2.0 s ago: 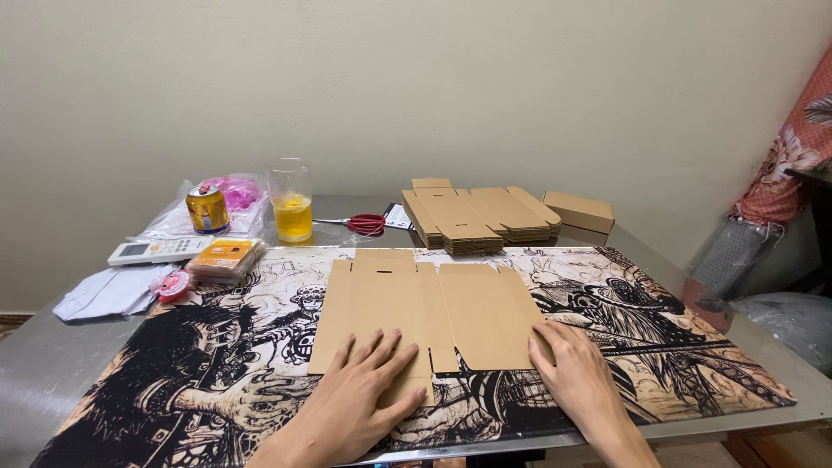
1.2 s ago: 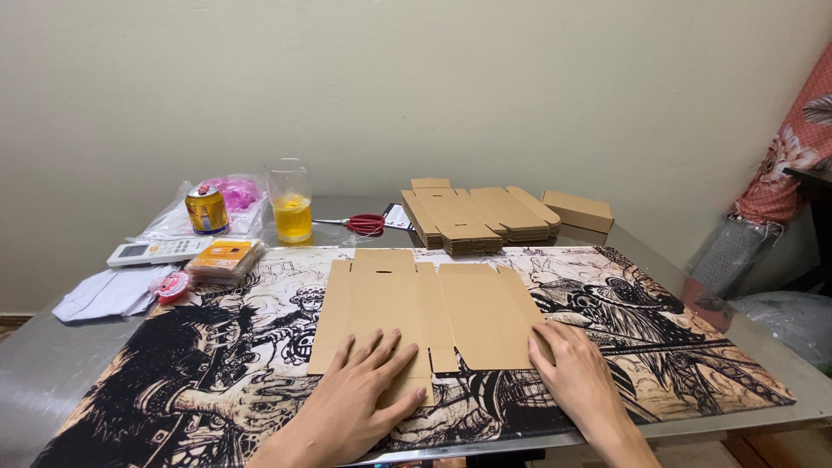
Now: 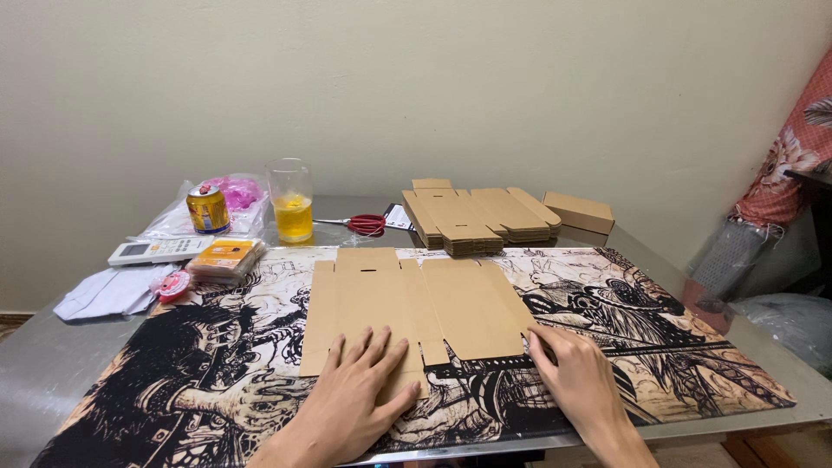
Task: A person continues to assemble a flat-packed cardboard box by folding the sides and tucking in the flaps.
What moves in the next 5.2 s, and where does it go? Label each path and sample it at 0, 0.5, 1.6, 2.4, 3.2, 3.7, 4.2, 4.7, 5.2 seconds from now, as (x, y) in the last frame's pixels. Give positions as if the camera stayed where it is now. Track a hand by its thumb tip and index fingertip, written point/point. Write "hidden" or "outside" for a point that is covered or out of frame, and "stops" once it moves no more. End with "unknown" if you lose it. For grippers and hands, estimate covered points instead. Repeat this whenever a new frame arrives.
flat brown cardboard box blank: (417, 316) (420, 316) (422, 316) (411, 320) (409, 320) (420, 324) (440, 320) (447, 321) (468, 321)
left hand: (420, 388)/(409, 342) (425, 396)/(410, 342) (425, 395)/(412, 343) (430, 398)/(422, 379) (435, 406)/(435, 375) (444, 419)/(451, 371) (444, 414)/(447, 381) stops
right hand: (528, 343)/(528, 328) (530, 345)/(532, 331) (530, 343)/(529, 332) (529, 342)/(527, 336) (504, 356)/(500, 348) (511, 353)/(509, 345) (517, 351)/(515, 342) (500, 360)/(496, 346) (499, 361)/(493, 354)

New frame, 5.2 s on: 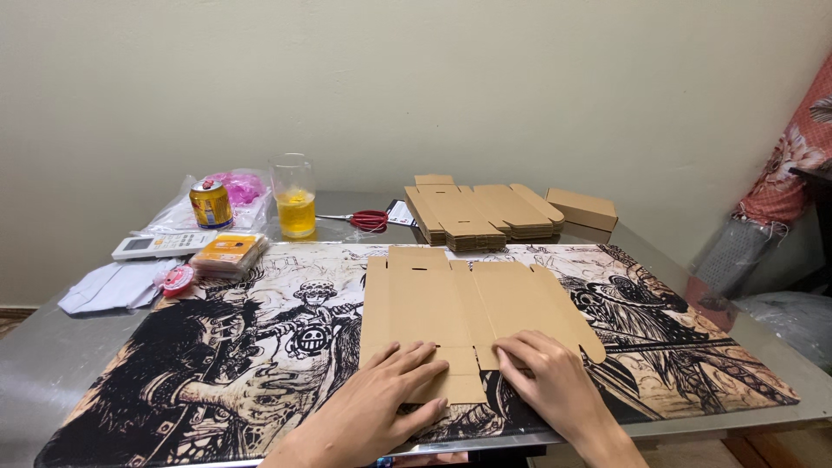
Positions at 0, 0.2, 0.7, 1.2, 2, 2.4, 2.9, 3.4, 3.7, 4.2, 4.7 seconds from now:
left hand: (446, 405)/(449, 374) (446, 405)/(448, 374) (445, 405)/(448, 371) (445, 405)/(448, 373) (443, 400)/(437, 367) (442, 401)/(438, 364) (446, 397)/(439, 393) (444, 397)/(441, 387) (444, 401)/(452, 380) (440, 393)/(435, 393) (438, 392)/(436, 385)
right hand: (501, 356)/(496, 349) (500, 355)/(494, 347) (493, 359)/(487, 347) (490, 361)/(485, 345) (502, 354)/(503, 350) (487, 368)/(477, 350) (488, 370)/(487, 370) (485, 371)/(490, 376) (478, 372)/(481, 376) (471, 381)/(468, 377) (460, 391)/(452, 380)

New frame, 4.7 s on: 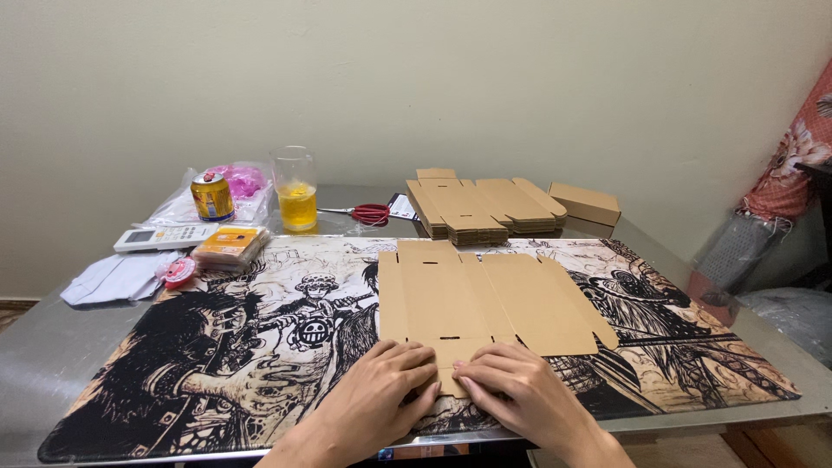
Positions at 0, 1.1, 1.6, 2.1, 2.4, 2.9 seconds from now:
left hand: (440, 385)/(438, 378) (432, 374)/(416, 386) (429, 369)/(415, 379) stops
right hand: (462, 385)/(454, 374) (442, 388)/(437, 377) (443, 394)/(433, 379) (442, 393)/(427, 371) (440, 397)/(425, 362) (441, 395)/(425, 360)

